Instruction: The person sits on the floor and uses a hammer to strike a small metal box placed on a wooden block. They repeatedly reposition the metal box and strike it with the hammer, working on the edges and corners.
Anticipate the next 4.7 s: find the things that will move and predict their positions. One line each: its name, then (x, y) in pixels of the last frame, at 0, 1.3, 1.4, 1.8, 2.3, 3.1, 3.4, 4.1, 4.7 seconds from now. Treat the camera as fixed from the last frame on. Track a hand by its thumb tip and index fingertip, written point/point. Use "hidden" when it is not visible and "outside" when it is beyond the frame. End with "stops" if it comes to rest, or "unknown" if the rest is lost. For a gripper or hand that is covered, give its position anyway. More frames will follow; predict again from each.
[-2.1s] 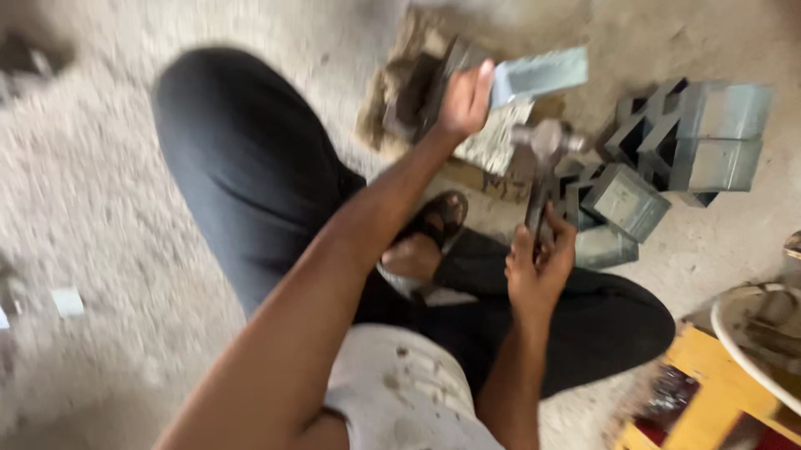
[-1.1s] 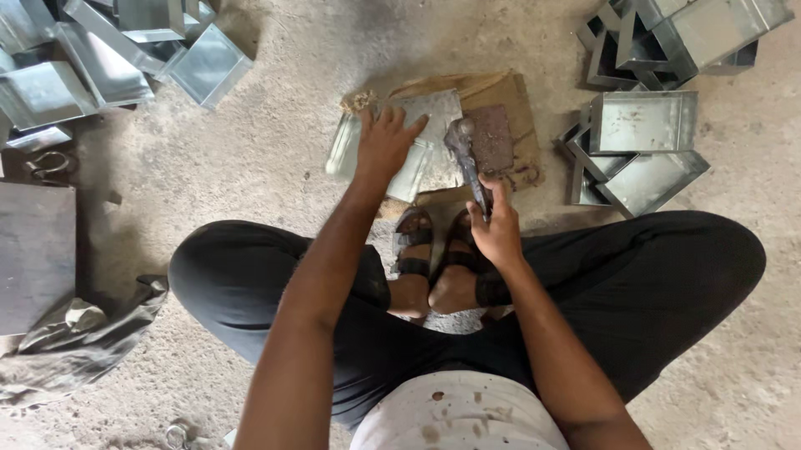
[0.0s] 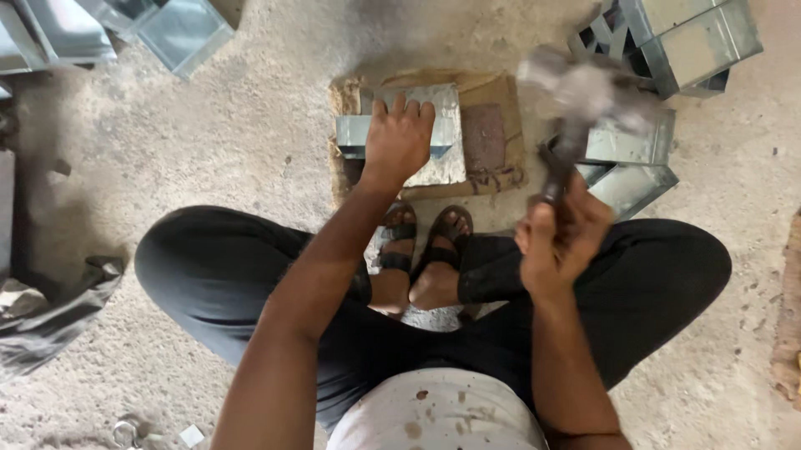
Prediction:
ball-peen hammer: (569, 144) (670, 246) (632, 200) (527, 106) (433, 154) (505, 152) (478, 149) (495, 119) (468, 157)
small sheet-metal box: (393, 135) (464, 97) (465, 95) (465, 99) (465, 99) (466, 93) (453, 98) (389, 131) (376, 116)
left hand: (417, 126)/(417, 120) (434, 121)/(411, 89) (435, 120)/(410, 86) (437, 120)/(410, 87) (432, 117)/(414, 94) (438, 118)/(409, 83) (431, 116)/(410, 84) (417, 110)/(415, 98) (419, 123)/(406, 120)
right hand: (538, 209)/(563, 186) (568, 270)/(613, 251) (529, 230)/(556, 211) (491, 200)/(519, 179) (458, 213)/(465, 186) (491, 229)/(511, 207) (480, 217)/(496, 194) (498, 179)/(519, 159) (468, 198)/(483, 175)

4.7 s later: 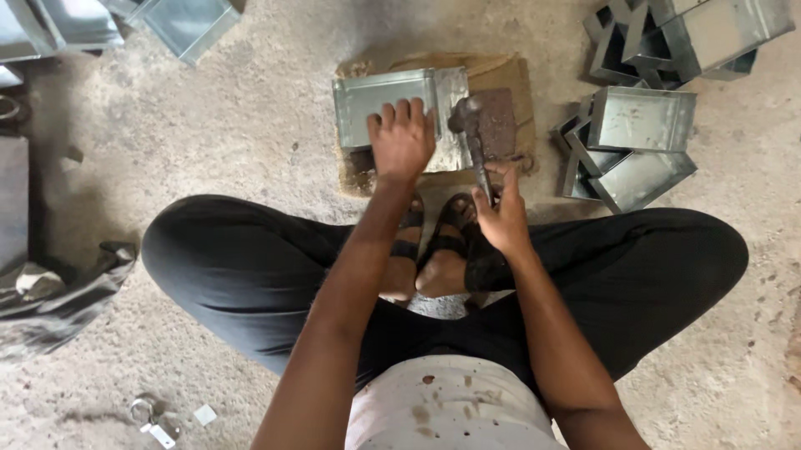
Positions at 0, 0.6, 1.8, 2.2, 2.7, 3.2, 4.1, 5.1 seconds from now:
ball-peen hammer: (476, 148) (501, 143) (478, 155) (453, 155) (482, 161) (529, 114) (493, 184) (469, 177)
small sheet-metal box: (384, 108) (389, 146) (457, 85) (452, 75) (396, 92) (427, 129) hidden hidden
small sheet-metal box: (642, 120) (642, 120) (642, 120) (642, 120) (642, 120) (642, 120) (642, 120) (561, 110)
left hand: (427, 115)/(414, 111) (429, 97)/(417, 123) (414, 90)/(404, 73) (392, 77)/(417, 91) (440, 99)/(427, 83) (396, 117)/(390, 93) (184, 95)/(194, 54) (383, 86)/(393, 88)
right hand: (476, 189)/(491, 166) (493, 203)/(512, 173) (498, 231)/(512, 201) (479, 218)/(491, 201) (477, 197)/(492, 178) (518, 180)/(529, 160) (478, 220)/(505, 196) (547, 133)/(555, 124)

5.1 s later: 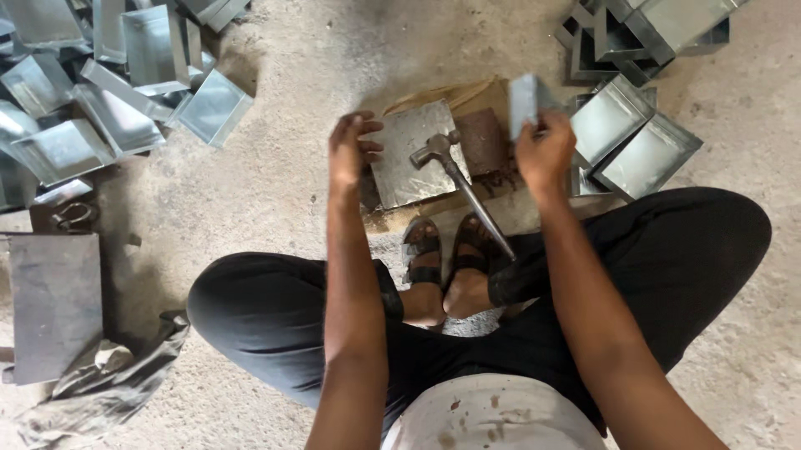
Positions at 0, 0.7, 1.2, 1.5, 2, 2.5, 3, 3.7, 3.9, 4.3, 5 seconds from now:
ball-peen hammer: (459, 185) (461, 181) (456, 143) (475, 147) (500, 110) (497, 116) (423, 126) (482, 130) (523, 112) (460, 124) (476, 158)
small sheet-metal box: (532, 106) (407, 151) (409, 167) (401, 157) (387, 139) (390, 143) (445, 102) (443, 119) (418, 126) (405, 125) (397, 154)
left hand: (357, 117)/(370, 116) (384, 135)/(374, 109) (390, 143)/(414, 118) (397, 123)/(417, 103) (405, 119)/(407, 108) (402, 130)/(404, 100) (420, 128)/(406, 100) (416, 143)/(397, 103) (394, 141)/(375, 108) (379, 146)/(360, 112) (368, 148)/(356, 119)
right hand: (527, 130)/(533, 120) (460, 195)/(463, 182) (459, 175)/(465, 138) (471, 177)/(480, 144) (490, 167)/(504, 138) (495, 184)/(515, 150) (447, 184)/(452, 160) (488, 170)/(494, 134) (525, 164)/(547, 128) (483, 168)/(489, 137) (480, 197)/(489, 172)

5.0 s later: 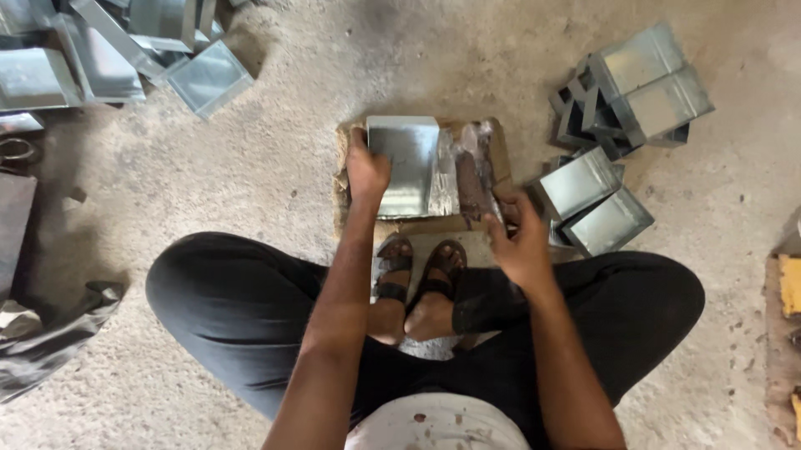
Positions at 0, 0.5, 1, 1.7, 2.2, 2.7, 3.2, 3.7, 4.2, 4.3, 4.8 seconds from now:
ball-peen hammer: (486, 181) (477, 165) (474, 162) (478, 189) (466, 160) (473, 176) (481, 159) (507, 181) (428, 177) (446, 160) (479, 146)
small sheet-metal box: (403, 166) (400, 170) (403, 169) (374, 184) (402, 184) (397, 157) (396, 159) (451, 132) (467, 130) (462, 127) (458, 112)
left hand: (373, 157)/(366, 126) (378, 166)/(366, 129) (381, 169)/(367, 131) (411, 176)/(404, 148) (398, 157)/(415, 137) (407, 157)/(424, 132) (418, 140)/(413, 130) (421, 143)/(414, 121) (433, 150)/(421, 125) (436, 152)/(421, 127) (437, 138)/(406, 105)
right hand: (484, 218)/(495, 197) (477, 209)/(489, 189) (472, 203)/(491, 179) (471, 209)/(484, 197) (467, 199)/(474, 180) (474, 207)/(481, 188) (494, 189)/(504, 174) (506, 254)/(535, 211) (450, 231)/(449, 186) (464, 241)/(472, 196) (483, 212)/(497, 181)

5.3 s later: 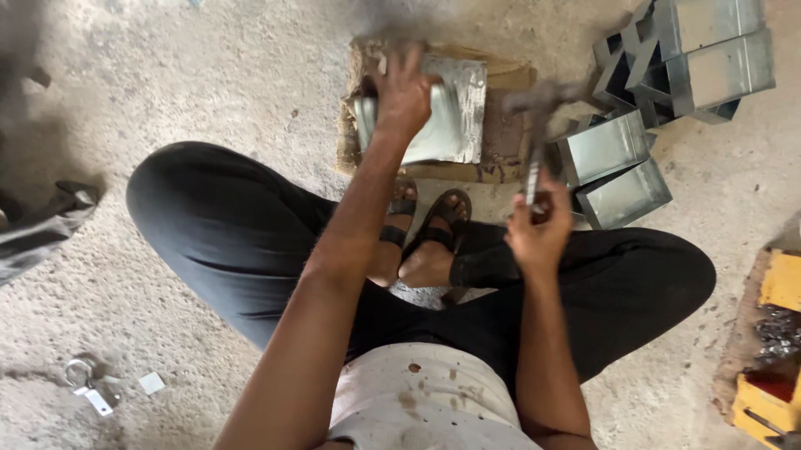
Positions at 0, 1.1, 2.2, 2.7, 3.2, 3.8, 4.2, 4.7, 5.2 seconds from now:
ball-peen hammer: (537, 150) (507, 158) (469, 157) (467, 138) (461, 132) (452, 143) (480, 141) (478, 171) (496, 167)
small sheet-metal box: (407, 125) (433, 66) (449, 65) (465, 62) (465, 68) (465, 72) (462, 78) (414, 74) (398, 117)
left hand: (418, 92)/(433, 88) (401, 81)/(394, 32) (416, 82)/(405, 43) (424, 89)/(409, 50) (426, 92)/(418, 59) (426, 98)/(416, 67) (425, 100)/(414, 71) (412, 76)/(391, 42) (431, 79)/(409, 99)
right hand: (516, 196)/(532, 180) (492, 204)/(507, 187) (471, 185)/(458, 201) (467, 158)/(461, 180) (458, 157)/(453, 172) (457, 167)/(456, 186) (480, 157)/(476, 188) (482, 195)/(473, 212) (491, 201)/(503, 177)

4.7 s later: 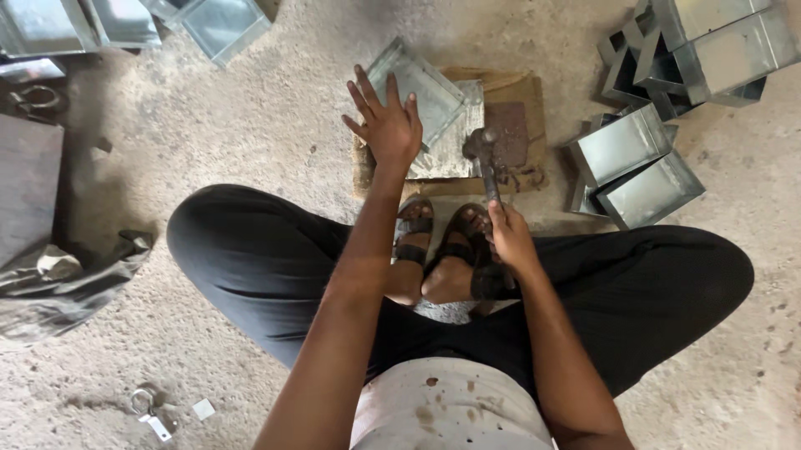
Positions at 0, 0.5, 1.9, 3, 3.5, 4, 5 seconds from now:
ball-peen hammer: (488, 177) (501, 173) (523, 150) (552, 115) (506, 125) (499, 164) (476, 203)
small sheet-metal box: (413, 94) (403, 136) (490, 78) (442, 125) (439, 137) (345, 61) hidden
small sheet-metal box: (619, 145) (619, 145) (619, 145) (619, 145) (619, 145) (619, 145) (640, 201)
left hand: (411, 95)/(387, 68) (428, 95)/(412, 117) (434, 83)/(448, 81) (410, 113)/(404, 82) (411, 124)/(401, 94) (328, 80)/(274, 80) (635, 328)/(691, 297)
right hand: (495, 201)/(489, 219) (500, 207)/(511, 181) (525, 224)/(547, 196) (535, 173)/(553, 146) (507, 160)/(518, 135) (485, 188)/(513, 164) (622, 304)/(638, 299)

